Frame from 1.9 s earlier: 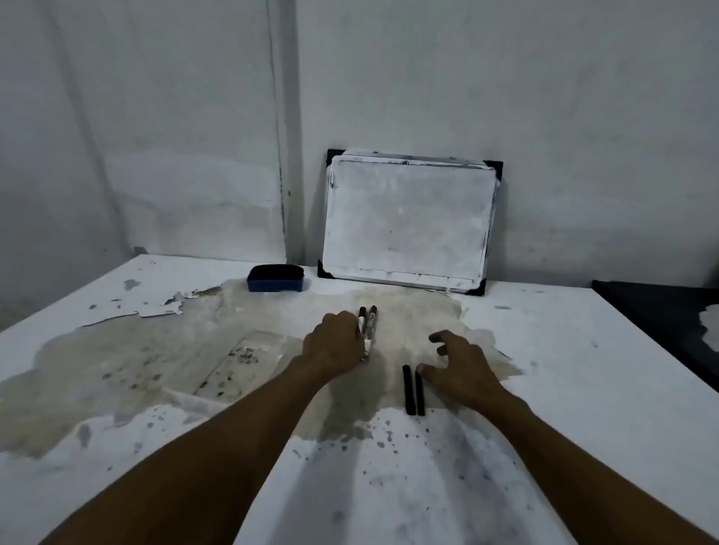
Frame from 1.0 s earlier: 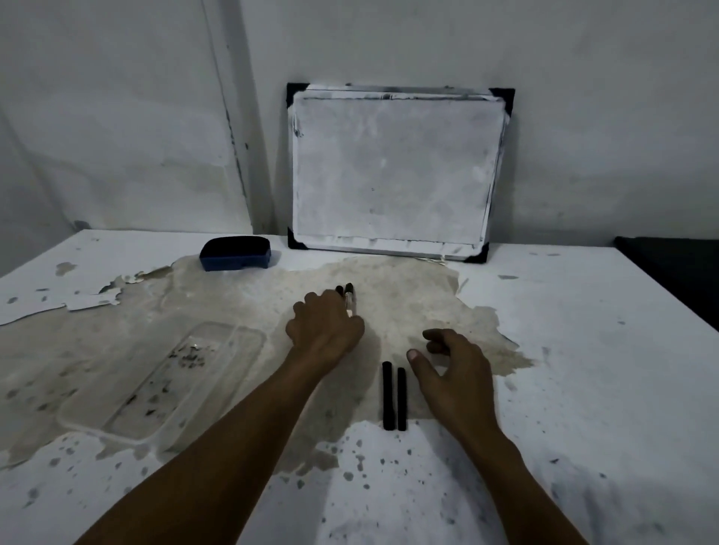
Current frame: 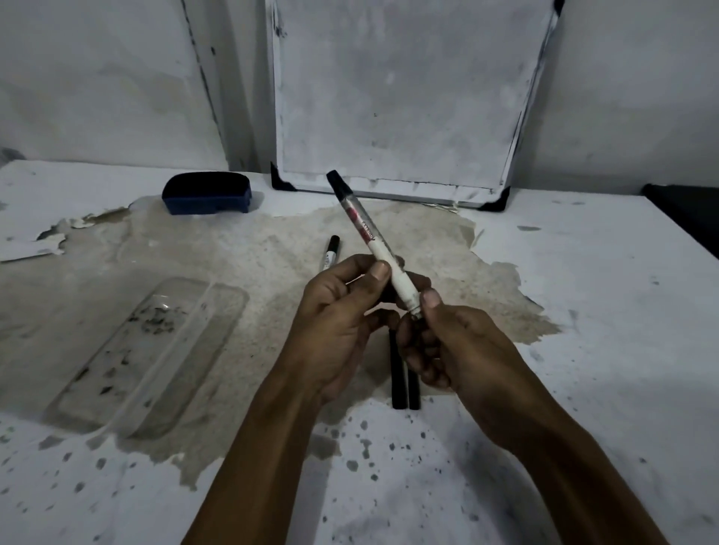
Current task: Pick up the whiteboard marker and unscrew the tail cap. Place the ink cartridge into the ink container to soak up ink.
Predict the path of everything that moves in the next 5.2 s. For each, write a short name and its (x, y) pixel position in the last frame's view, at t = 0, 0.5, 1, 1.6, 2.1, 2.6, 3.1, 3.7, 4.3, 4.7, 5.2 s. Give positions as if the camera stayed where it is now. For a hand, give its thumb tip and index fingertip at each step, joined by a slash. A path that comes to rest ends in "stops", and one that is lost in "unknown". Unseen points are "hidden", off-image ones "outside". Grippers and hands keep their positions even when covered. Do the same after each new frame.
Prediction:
cream marker with red label and black cap: (374, 239) (372, 245) (378, 247) (365, 261) (356, 274) (357, 254) (357, 260) (315, 260) (323, 266) (324, 269) (305, 252)
small whitish tail cap: (418, 315) hidden hidden (425, 313) (419, 309) (417, 299) (420, 306) (439, 312) stops
left hand: (388, 263)/(406, 265) (383, 275)/(398, 257) (388, 275)/(396, 264) (391, 277)/(385, 271) (383, 276)/(375, 279) (385, 266)/(379, 258) (382, 272)/(379, 269) (350, 273)/(338, 271) (355, 279)/(343, 272) (356, 280)/(346, 274) (346, 264)/(333, 262)
right hand: (424, 288)/(395, 344) (412, 304)/(409, 349) (409, 312)/(399, 325) (410, 314)/(417, 321) (416, 309)/(425, 299) (422, 286)/(399, 322) (407, 309)/(411, 290) (440, 311)/(447, 313) (439, 313)/(448, 312) (439, 315)/(449, 309) (433, 320)/(443, 299)

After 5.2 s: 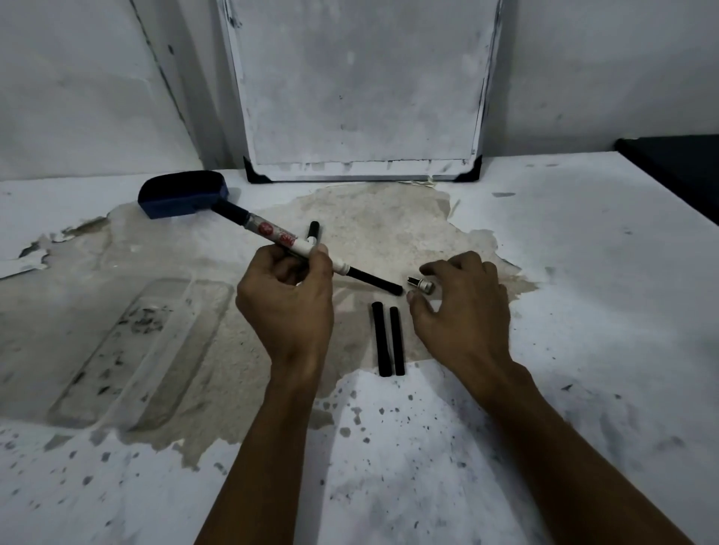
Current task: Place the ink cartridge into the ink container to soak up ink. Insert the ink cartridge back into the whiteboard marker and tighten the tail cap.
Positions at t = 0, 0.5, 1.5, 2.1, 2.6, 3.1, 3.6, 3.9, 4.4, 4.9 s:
cream marker with red label and black cap: (283, 238) (260, 232) outside outside (25, 325) (93, 321) (128, 327) (143, 311) (152, 301) (265, 315)
thick black ink cartridge: (375, 281) (363, 269) hidden (93, 370) (92, 358) stops
thick black ink cartridge: (382, 339) (382, 339) (382, 339) (382, 339) (375, 329) (367, 319) (312, 303) (272, 330) (292, 323) (274, 252)
left hand: (322, 244)/(309, 244) (298, 238)/(291, 239) outside outside (81, 324)/(100, 324) (143, 319)/(153, 319) (166, 309)/(169, 317) (177, 290)/(176, 299) (197, 293)/(205, 299) (269, 291)/(301, 276)
right hand: (413, 291)/(422, 270) (350, 274)/(349, 261) (65, 356)/(61, 329) (61, 340)/(72, 324) (333, 315)/(340, 320) (371, 327)/(372, 342) (309, 324)/(299, 309) (243, 335)/(224, 314) (245, 331)/(216, 311) (268, 299)/(270, 213)

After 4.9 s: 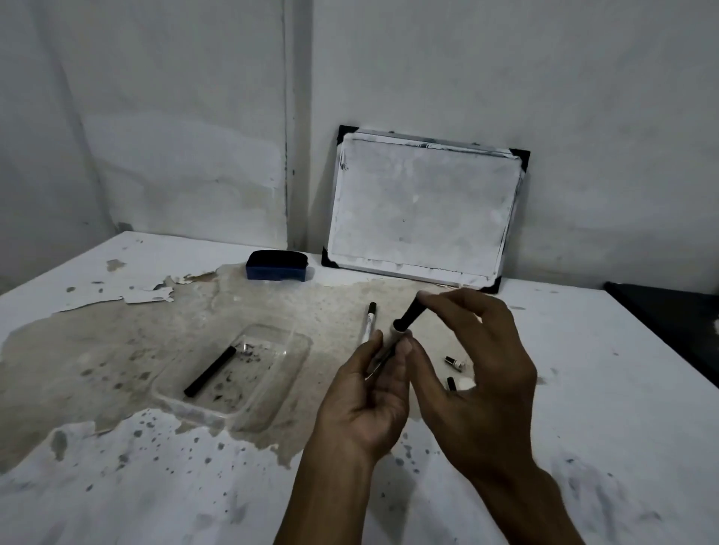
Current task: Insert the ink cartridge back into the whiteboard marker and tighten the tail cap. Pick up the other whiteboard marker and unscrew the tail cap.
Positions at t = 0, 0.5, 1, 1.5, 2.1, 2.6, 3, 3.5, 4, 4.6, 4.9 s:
cream marker with red label and black cap: (384, 351) (394, 346) (388, 354) (374, 352) (384, 349) (397, 335) (454, 341) (515, 360) (514, 361) stops
white marker with black cap: (368, 325) (368, 325) (368, 325) (368, 325) (368, 325) (368, 325) (368, 325) (368, 325) (371, 323) (409, 322) (402, 328)
small whitish tail cap: (454, 363) (454, 363) (455, 363) (431, 347) (444, 362) (456, 373) hidden hidden hidden (527, 398) (527, 398)
small black tail cap: (361, 356) (361, 356) (361, 356) (361, 356) (361, 356) (361, 356) (361, 356) hidden hidden (437, 360) hidden
left hand: (394, 335)/(406, 332) (403, 339)/(416, 334) (391, 346)/(401, 346) (391, 344)/(394, 345) (405, 346)/(409, 347) (422, 347)/(425, 340) (473, 370)/(470, 359) (399, 343)/(403, 340) (379, 336)/(362, 335) (413, 329)/(430, 333) (408, 343)/(424, 344)
right hand: (413, 335)/(426, 294) (401, 353)/(409, 327) (460, 362)/(465, 357) (440, 360)/(441, 340) (444, 371)/(445, 349) (455, 379)/(457, 359) (454, 388)/(457, 370) (516, 368)/(526, 383) (516, 365)/(532, 380) (452, 340)/(425, 393) (427, 356)/(425, 394)

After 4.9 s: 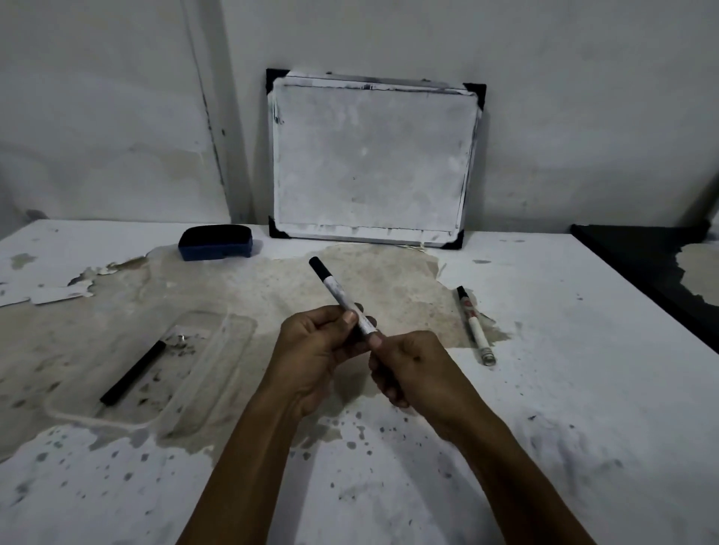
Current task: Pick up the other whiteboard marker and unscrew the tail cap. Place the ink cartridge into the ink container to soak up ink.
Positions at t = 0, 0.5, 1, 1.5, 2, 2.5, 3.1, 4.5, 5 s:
white marker with black cap: (345, 300) (349, 304) (342, 303) (333, 301) (337, 311) (316, 321) (321, 329) outside (27, 322)
small black tail cap: hidden hidden hidden (368, 352) (380, 361) (457, 380) stops
thin black ink cartridge: hidden hidden hidden hidden hidden hidden (359, 381) (145, 399) (152, 385)
left hand: (353, 316)/(369, 316) (356, 317)/(372, 323) (362, 310)/(370, 316) (354, 301)/(357, 307) (359, 312)/(362, 317) (342, 322)/(346, 329) (346, 339)/(346, 336) outside/(8, 324) (86, 305)/(97, 332)
right hand: (371, 329)/(371, 372) (365, 345)/(370, 376) (360, 349)/(368, 391) (375, 333)/(340, 383) (366, 365)/(371, 358) (455, 375)/(462, 385) (449, 383)/(466, 363) (142, 360)/(145, 343) (171, 327)/(194, 329)

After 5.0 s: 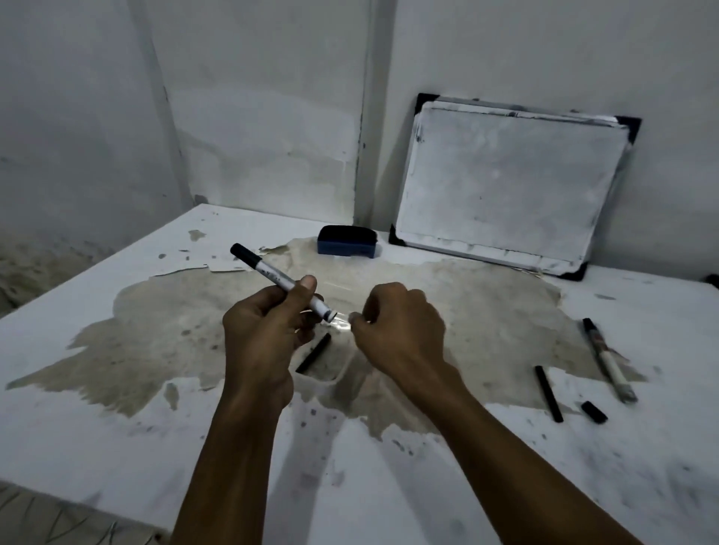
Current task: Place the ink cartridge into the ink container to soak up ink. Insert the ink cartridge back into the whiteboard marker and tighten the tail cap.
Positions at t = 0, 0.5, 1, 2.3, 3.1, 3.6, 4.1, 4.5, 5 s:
cream marker with red label and black cap: (608, 358) (608, 358) (608, 358) (608, 358) (608, 358) (608, 358) (608, 358) (616, 361) (620, 348)
white marker with black cap: (283, 282) (439, 318) (464, 348) (499, 350) (493, 342) (521, 335) (549, 335) (580, 350) (602, 344)
small black tail cap: (594, 412) hidden hidden (600, 415) (554, 373) (557, 386) (556, 385) (570, 388) hidden
thin black ink cartridge: (548, 393) (548, 392) (548, 367) hidden hidden hidden hidden hidden hidden
left hand: (313, 277)/(323, 300) (463, 316)/(473, 337) (484, 334)/(498, 356) (503, 333)/(516, 343) (519, 335)/(515, 346) (561, 346)/(539, 330) (581, 337)/(537, 304) (605, 356)/(573, 345) (622, 345)/(591, 355)
right hand: (351, 307)/(365, 312) (558, 371)/(579, 389) (549, 364)/(550, 367) (589, 411)/(605, 408) (560, 385)/(555, 362) (565, 397)/(561, 385) (613, 386)/(610, 375) (630, 367)/(639, 365) (624, 368)/(612, 363)

